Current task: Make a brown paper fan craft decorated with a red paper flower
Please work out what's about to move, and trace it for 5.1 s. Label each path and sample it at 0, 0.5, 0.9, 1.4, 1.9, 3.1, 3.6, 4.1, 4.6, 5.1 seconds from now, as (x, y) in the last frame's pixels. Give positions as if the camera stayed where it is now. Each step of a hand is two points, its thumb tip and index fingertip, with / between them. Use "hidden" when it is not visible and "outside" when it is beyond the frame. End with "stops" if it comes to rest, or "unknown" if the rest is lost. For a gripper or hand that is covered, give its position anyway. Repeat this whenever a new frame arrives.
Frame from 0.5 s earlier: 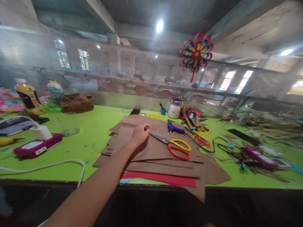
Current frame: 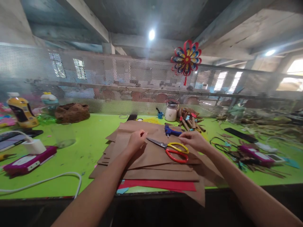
scissors with red and yellow handles: (170, 149) (170, 149) (170, 149) (170, 149) (170, 149) (171, 148) (172, 142) (184, 127) (174, 136) (166, 136)
left hand: (147, 133)/(146, 139) (148, 139)/(147, 142) (150, 142)/(148, 144) (149, 141)/(147, 144) (149, 140)/(148, 145) (146, 136)/(145, 140) (146, 139)/(144, 144) (159, 150)/(158, 145) (170, 166)/(172, 151) (160, 135)/(162, 143)
right hand: (180, 139)/(178, 141) (164, 123)/(165, 122) (160, 126)/(161, 123) (157, 128)/(157, 125) (158, 129)/(157, 131) (176, 151)/(175, 149) (180, 146)/(173, 138) (185, 132)/(183, 126) (176, 140)/(174, 136) (168, 141)/(169, 136)

